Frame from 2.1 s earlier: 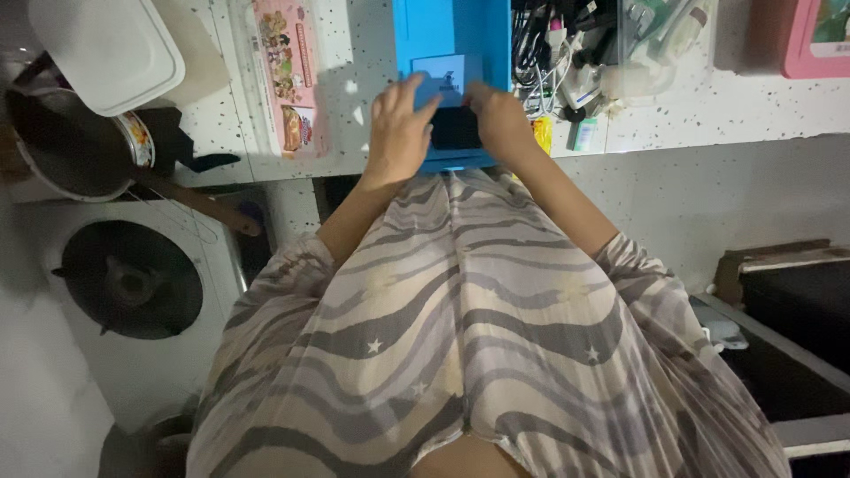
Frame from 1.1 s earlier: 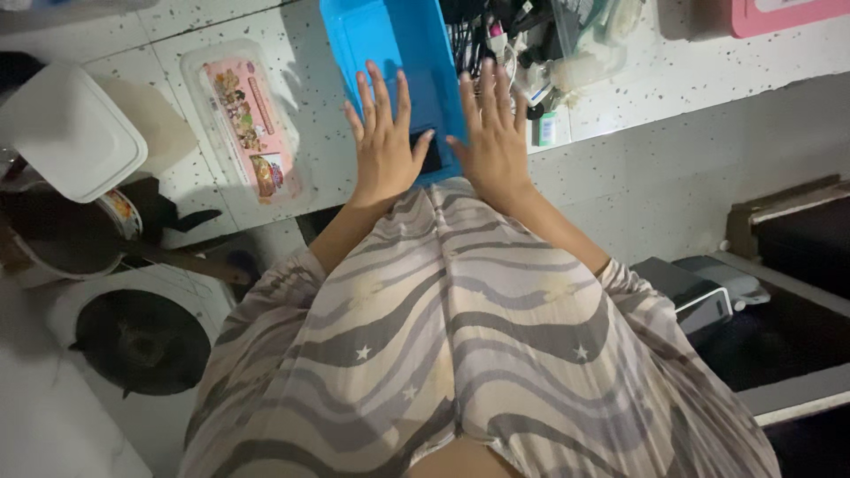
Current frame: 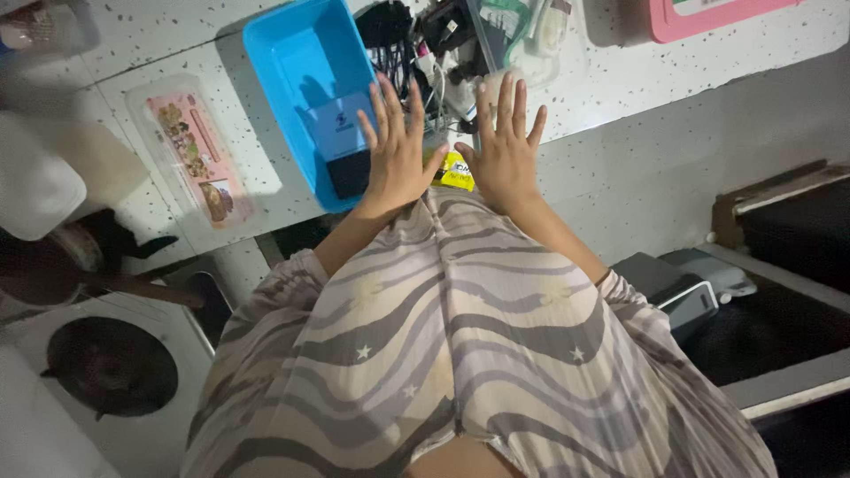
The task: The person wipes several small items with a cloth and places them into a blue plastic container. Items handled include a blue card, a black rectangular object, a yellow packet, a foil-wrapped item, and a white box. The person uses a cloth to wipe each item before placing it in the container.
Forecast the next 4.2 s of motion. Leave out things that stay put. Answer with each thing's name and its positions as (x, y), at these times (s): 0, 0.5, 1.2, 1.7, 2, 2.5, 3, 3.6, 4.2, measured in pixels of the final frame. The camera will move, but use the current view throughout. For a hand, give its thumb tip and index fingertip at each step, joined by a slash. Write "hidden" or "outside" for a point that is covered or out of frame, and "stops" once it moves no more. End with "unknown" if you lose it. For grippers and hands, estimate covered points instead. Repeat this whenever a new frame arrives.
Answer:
yellow Gatsby packet: (456, 171) (453, 152) (443, 156) (437, 158) (433, 147) (347, 113) (292, 39) (332, 104) (377, 176)
white wiping cloth: hidden hidden hidden hidden hidden hidden outside (467, 82) (536, 18)
left hand: (446, 149)/(415, 88) (448, 153)/(449, 149) (420, 140)/(427, 133) (430, 139)/(420, 109) (435, 121)/(430, 124) (386, 84)/(392, 79) (385, 65)/(380, 45) (470, 105)/(460, 87) (429, 86)/(429, 89)
right hand: (457, 148)/(485, 87) (471, 153)/(473, 144) (459, 162)/(470, 134) (462, 149)/(463, 138) (469, 116)/(466, 125) outside outside (472, 39)/(474, 15) (555, 5)/outside

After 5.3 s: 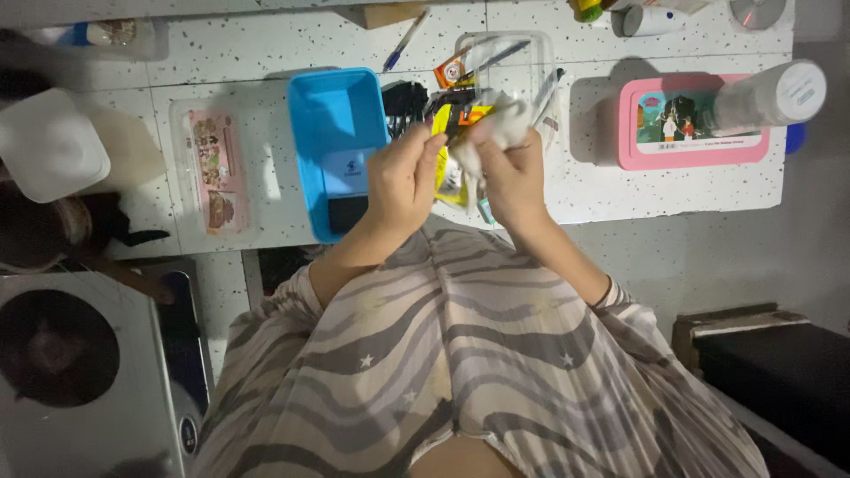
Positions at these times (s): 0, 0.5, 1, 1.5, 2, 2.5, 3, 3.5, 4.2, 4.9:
yellow Gatsby packet: (454, 153) (451, 159) (441, 167) (454, 151) (446, 143) (458, 158) (444, 179) (448, 152) (454, 151) (459, 172)
white wiping cloth: (489, 141) (476, 139) (462, 124) (456, 130) (483, 160) (482, 160) (472, 188) (476, 164) (475, 148) (464, 168)
left hand: (439, 136)/(437, 138) (449, 141)/(450, 121) (434, 140)/(452, 119) (455, 153)/(449, 156) (449, 154)/(444, 134) (455, 167)/(464, 140) (452, 180)/(459, 168) (446, 158)/(464, 131) (457, 165)/(468, 148) (458, 184)/(463, 184)
right hand: (468, 136)/(465, 131) (464, 165)/(489, 103) (476, 155)/(479, 155) (448, 172)/(456, 152) (500, 137)/(504, 124) (506, 123)/(502, 112) (479, 160)/(462, 158) (464, 141)/(501, 129) (472, 140)/(479, 129) (452, 150)/(454, 146)

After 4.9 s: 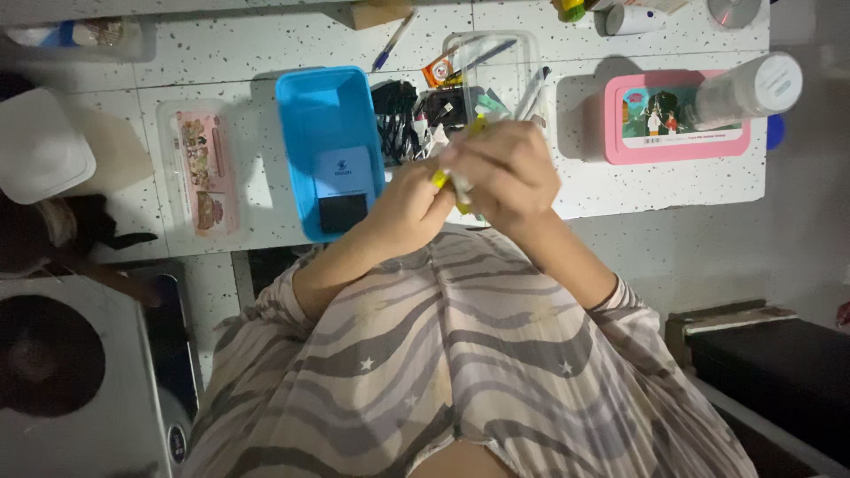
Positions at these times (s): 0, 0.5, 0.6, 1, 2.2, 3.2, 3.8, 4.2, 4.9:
yellow Gatsby packet: (454, 175) (462, 128) (464, 134) (443, 136) (434, 157) (404, 139) (410, 142) (377, 130) (376, 137)
white wiping cloth: (461, 173) (429, 173) (428, 178) (508, 148) (499, 126) (472, 142) (472, 152) (458, 160) (478, 148)
left hand: (454, 187)/(459, 187) (437, 188)/(447, 179) (440, 193)/(442, 181) (434, 159)/(427, 107) (408, 136)/(453, 88) (358, 126)/(406, 69) (363, 119)/(421, 78) (328, 106)/(376, 70) (369, 124)/(360, 113)
right hand: (449, 155)/(451, 150) (432, 170)/(428, 161) (427, 179)/(423, 171) (525, 101)/(537, 94) (433, 184)/(424, 178) (405, 195)/(399, 183) (423, 196)/(416, 186) (472, 160)/(477, 155) (525, 119)/(528, 110)

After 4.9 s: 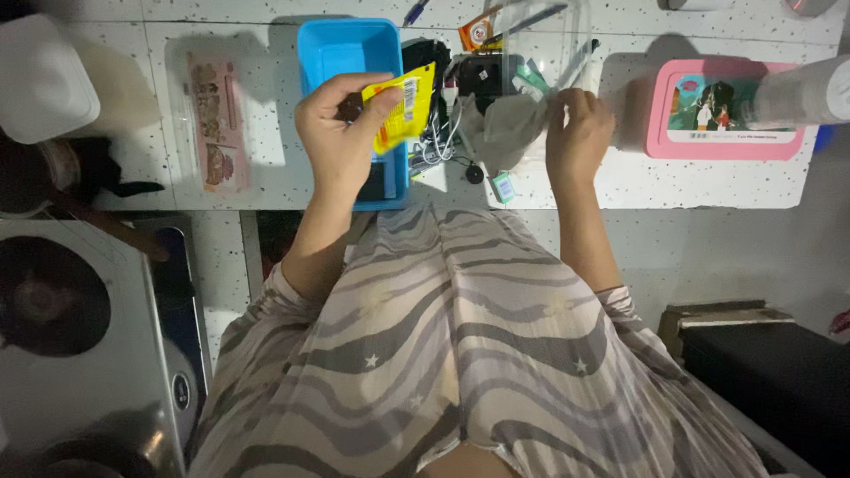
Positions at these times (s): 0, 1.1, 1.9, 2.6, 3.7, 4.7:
yellow Gatsby packet: (401, 108) (469, 103) (433, 125) (423, 148) (417, 172) (317, 183)
white wiping cloth: (507, 129) (552, 103) stops
left hand: (395, 93)/(386, 79) (421, 118)/(409, 73) (387, 148)/(404, 136) (399, 152)/(392, 100) (407, 163)/(398, 102) (425, 157)/(396, 96)
right hand: (558, 102)/(562, 92) (504, 132)/(497, 131) (482, 144)/(478, 137) (458, 138)/(454, 125) (429, 171)/(430, 151) (424, 161)/(464, 104)

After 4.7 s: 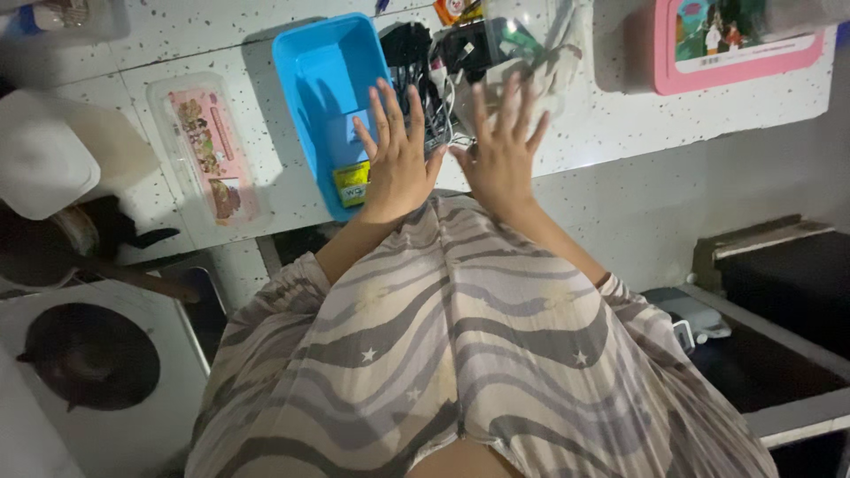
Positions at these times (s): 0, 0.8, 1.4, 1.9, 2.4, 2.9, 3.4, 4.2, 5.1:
white wiping cloth: (538, 82) (592, 65) (592, 118) (610, 122) stops
small white packet: hidden hidden hidden hidden hidden hidden (390, 98) (460, 109) (480, 102)
left hand: (447, 147)/(409, 90) (433, 159)/(397, 109) (441, 168)/(392, 127) (445, 173)/(418, 115) (433, 142)/(420, 125) (413, 125)/(409, 104) (396, 121)/(403, 109) (459, 132)/(435, 116) (427, 113)/(422, 81)
right hand: (446, 151)/(480, 84) (594, 94)/(603, 71) (585, 117)/(587, 107) (461, 174)/(447, 149) (452, 145)/(429, 115) (459, 140)/(451, 118) (459, 141)/(454, 110) (474, 106)/(467, 113) (483, 111)/(494, 82)

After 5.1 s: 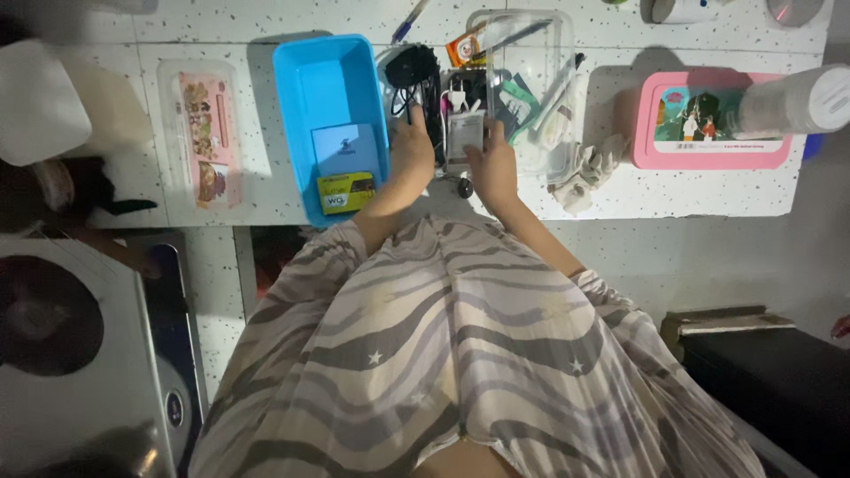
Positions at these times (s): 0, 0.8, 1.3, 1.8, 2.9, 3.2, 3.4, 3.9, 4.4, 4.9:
white wiping cloth: (588, 174) (588, 174) (588, 174) (588, 174) (588, 174) (588, 174) (588, 174) (589, 179) (485, 149) (441, 142)
dark blue foil packet: hidden (434, 141) (428, 142) (439, 144) (455, 141) (453, 162) (451, 159) (436, 139) (415, 139) (408, 126)
left hand: (417, 140)/(416, 110) (425, 147)/(436, 118) (427, 153)/(433, 129) (423, 153)/(420, 119) (434, 155)/(418, 96) (441, 158)/(449, 132) (440, 157)/(441, 137) (423, 141)/(422, 122) (404, 130)/(404, 110) (409, 137)/(414, 137)
right hand: (469, 146)/(482, 122) (453, 157)/(464, 112) (464, 169)/(472, 122) (456, 156)/(451, 150) (481, 156)/(491, 149) (472, 172)/(479, 177) (488, 157)/(496, 150) (564, 196)/(577, 190) (518, 153)/(517, 142) (440, 163)/(438, 123)

